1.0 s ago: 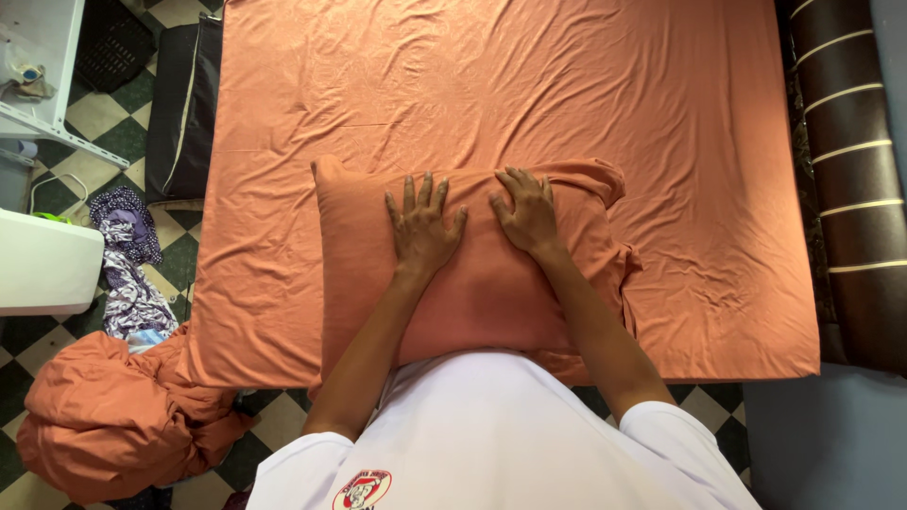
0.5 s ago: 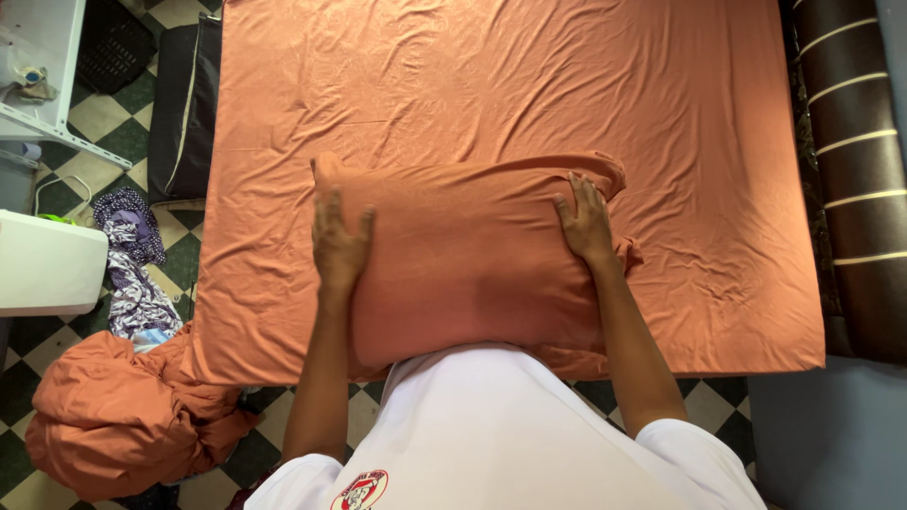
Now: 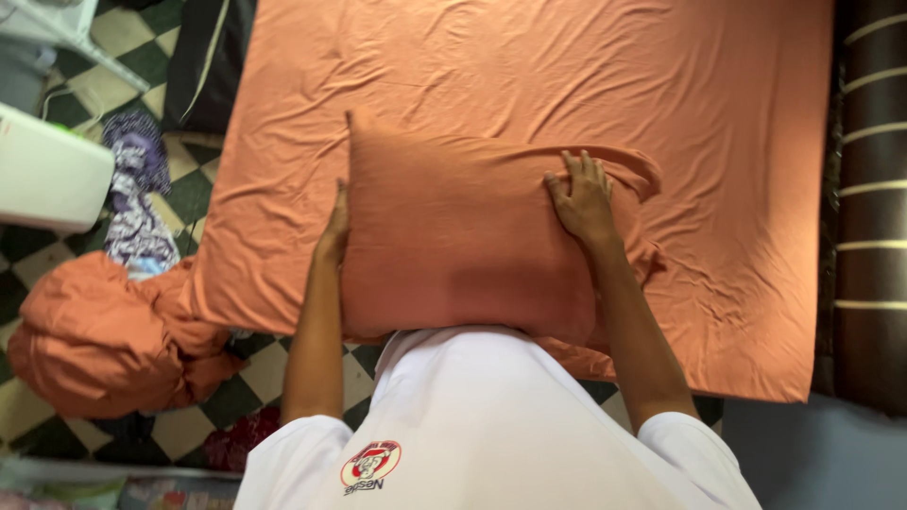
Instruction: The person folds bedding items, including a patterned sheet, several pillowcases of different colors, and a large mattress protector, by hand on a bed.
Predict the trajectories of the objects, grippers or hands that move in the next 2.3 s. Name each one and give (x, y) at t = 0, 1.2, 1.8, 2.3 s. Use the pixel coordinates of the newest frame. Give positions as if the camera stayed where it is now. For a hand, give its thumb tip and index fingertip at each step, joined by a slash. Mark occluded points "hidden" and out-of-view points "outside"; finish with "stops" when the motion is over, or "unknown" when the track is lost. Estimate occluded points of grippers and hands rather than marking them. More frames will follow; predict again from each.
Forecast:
pillow in orange pillowcase: (479, 238) (489, 229) (475, 251) (466, 264)
left hand: (342, 182)/(376, 185) (364, 249)/(364, 240) (452, 212)/(427, 161) (537, 214)/(516, 173)
right hand: (549, 175)/(571, 152) (352, 160)/(350, 155) (525, 199)/(538, 177) (602, 239)/(606, 254)

